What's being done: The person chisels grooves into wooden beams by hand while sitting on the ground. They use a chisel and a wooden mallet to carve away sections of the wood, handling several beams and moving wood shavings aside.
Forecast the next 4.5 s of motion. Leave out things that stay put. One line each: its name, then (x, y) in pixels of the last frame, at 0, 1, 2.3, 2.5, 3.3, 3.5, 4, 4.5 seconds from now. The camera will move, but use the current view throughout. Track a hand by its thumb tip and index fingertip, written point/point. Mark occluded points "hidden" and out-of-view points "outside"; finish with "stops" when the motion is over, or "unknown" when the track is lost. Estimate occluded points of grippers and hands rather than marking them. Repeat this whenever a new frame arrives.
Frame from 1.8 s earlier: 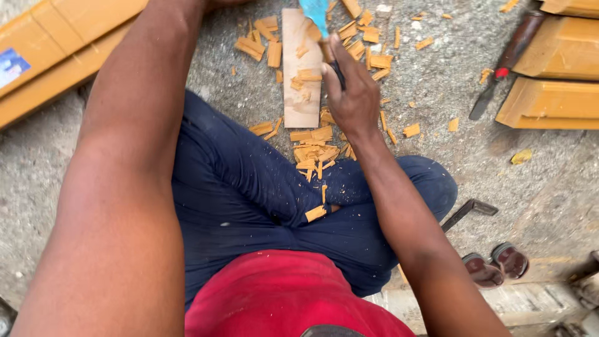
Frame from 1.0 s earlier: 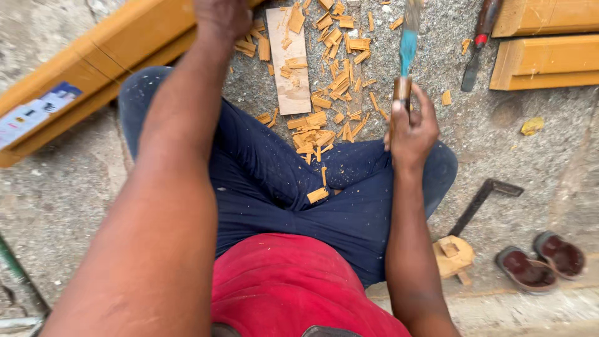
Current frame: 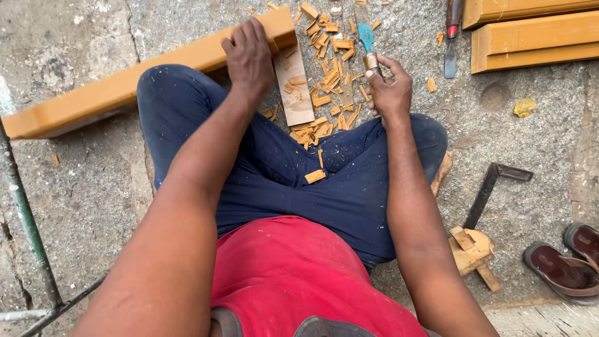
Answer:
yellow wooden beam with label: (145, 75) (129, 99) (164, 117) (161, 127) stops
wide chisel with blue blade: (369, 51) (377, 50) (328, 43) (343, 56) (334, 47) (345, 54) (356, 53) hidden
club-shaped wooden mallet: (443, 171) (443, 171) hidden hidden hidden hidden (442, 211) (547, 193)
left hand: (254, 56)/(246, 21) (255, 78)/(245, 56) (174, 125)/(144, 95) (170, 107)/(154, 90) (357, 64)/(346, 57) (364, 69)/(350, 66) (364, 60)/(358, 65) (368, 73)/(360, 72)
right hand: (369, 73)/(380, 55) (376, 72)/(387, 55) (323, 79)/(327, 55) (341, 98)/(351, 61) (465, 199)/(490, 180) (431, 225)/(453, 215) (431, 206)/(428, 203) (483, 212)/(503, 192)

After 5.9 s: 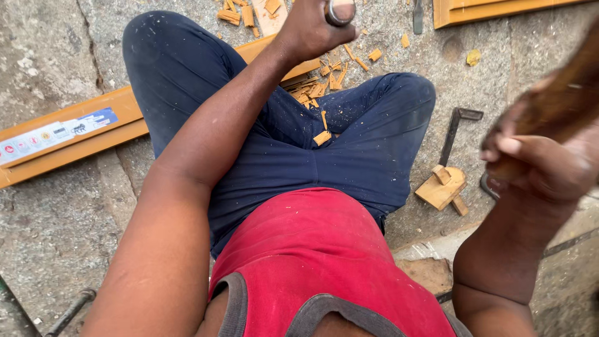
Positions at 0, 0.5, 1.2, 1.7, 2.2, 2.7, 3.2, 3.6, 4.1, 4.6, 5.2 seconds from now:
wide chisel with blue blade: (341, 13) (341, 12) (331, 11) (334, 11) (338, 11) (331, 15) (328, 12) (329, 16) (329, 15) (330, 14) hidden
club-shaped wooden mallet: (557, 108) (541, 82) (546, 123) (557, 171) (478, 116) (410, 68) (423, 87) (419, 87) (417, 89) (416, 88) (514, 95)
left hand: (355, 32)/(347, 9) (354, 34)/(348, 10) (351, 30)/(342, 1) (353, 29)/(340, 11) (358, 33)/(347, 4) (351, 19)/(333, 14) (351, 28)/(340, 6) (353, 30)/(340, 13) (353, 27)/(335, 25) (348, 20)/(339, 23) (342, 19)/(333, 22)
right hand: (510, 135)/(530, 92) (424, 130)/(431, 96) (493, 145)/(520, 116) (561, 165)/(560, 157) (465, 142)/(476, 116) (400, 134)/(404, 101) (399, 152)/(408, 120) (395, 150)/(404, 117) (394, 152)/(404, 122) (394, 152)/(403, 119) (460, 140)/(480, 108)

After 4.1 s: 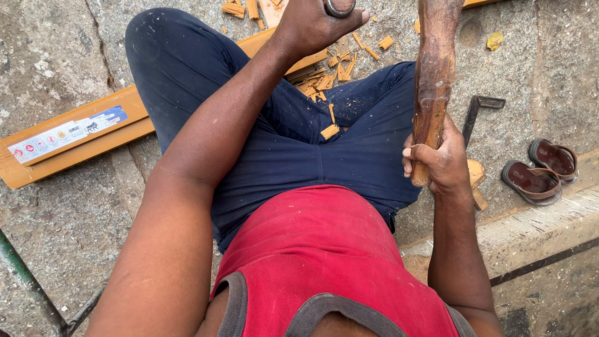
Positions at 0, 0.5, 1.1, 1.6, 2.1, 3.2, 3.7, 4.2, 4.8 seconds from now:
wide chisel with blue blade: (340, 7) (341, 5) hidden hidden outside (336, 22) hidden hidden (307, 24)
club-shaped wooden mallet: (434, 82) (433, 82) (542, 89) (559, 153) (386, 25) (492, 88) (545, 119) (441, 72) (463, 49)
left hand: (365, 18)/(345, 16) (360, 11)/(350, 14) (355, 10)/(345, 13) (358, 10)/(351, 15) (355, 8)/outside (364, 25)/(346, 33) unknown
right hand: (408, 149)/(419, 118) (408, 149)/(419, 115) (479, 138)/(503, 103) (587, 134)/(595, 122) (399, 101)/(412, 52) (448, 134)/(469, 108) (496, 127)/(535, 81) (424, 123)/(438, 74) (424, 94)/(437, 43)

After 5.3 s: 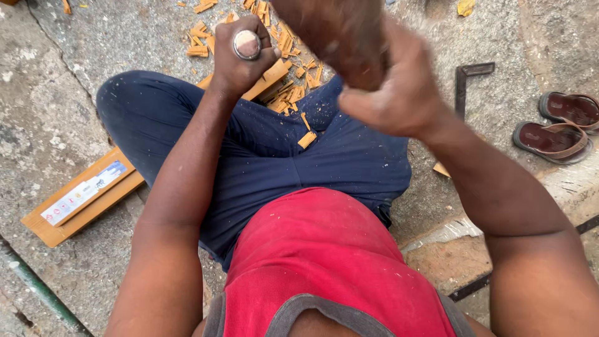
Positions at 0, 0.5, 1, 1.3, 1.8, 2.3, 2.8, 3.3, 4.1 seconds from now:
wide chisel with blue blade: (246, 45) (250, 43) (290, 80) (286, 79) (279, 76) (273, 76) (277, 69) (301, 69) (288, 54)
club-shaped wooden mallet: (337, 37) (392, 65) (401, 58) (402, 58) (402, 55) (404, 56) (405, 54) (381, 30) (363, 65)
left hand: (277, 50)/(265, 48) (286, 26)/(266, 35) (340, 106)/(328, 95) (341, 103)/(327, 90) (333, 98)/(318, 84) (325, 102)/(311, 89) (338, 85)/(320, 74) (328, 67)/(313, 57) (313, 58)/(295, 52)
right hand: (344, 94)/(343, 54) (393, 114)/(396, 98) (407, 108)/(405, 100) (410, 109)/(408, 102) (411, 107)/(409, 101) (412, 105)/(410, 99) (412, 103)/(410, 98) (400, 146)/(400, 109) (380, 141)/(384, 112)

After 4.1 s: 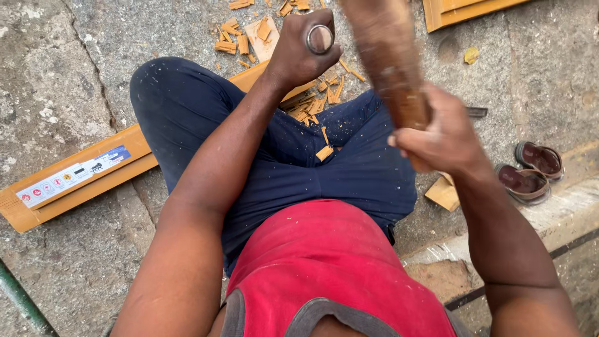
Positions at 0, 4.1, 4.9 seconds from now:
wide chisel with blue blade: (318, 40) hidden (306, 72)
club-shaped wooden mallet: (391, 61) (397, 96) (393, 104)
right hand: (396, 134)/(402, 108) (394, 129)/(393, 101) (387, 140)/(386, 115)

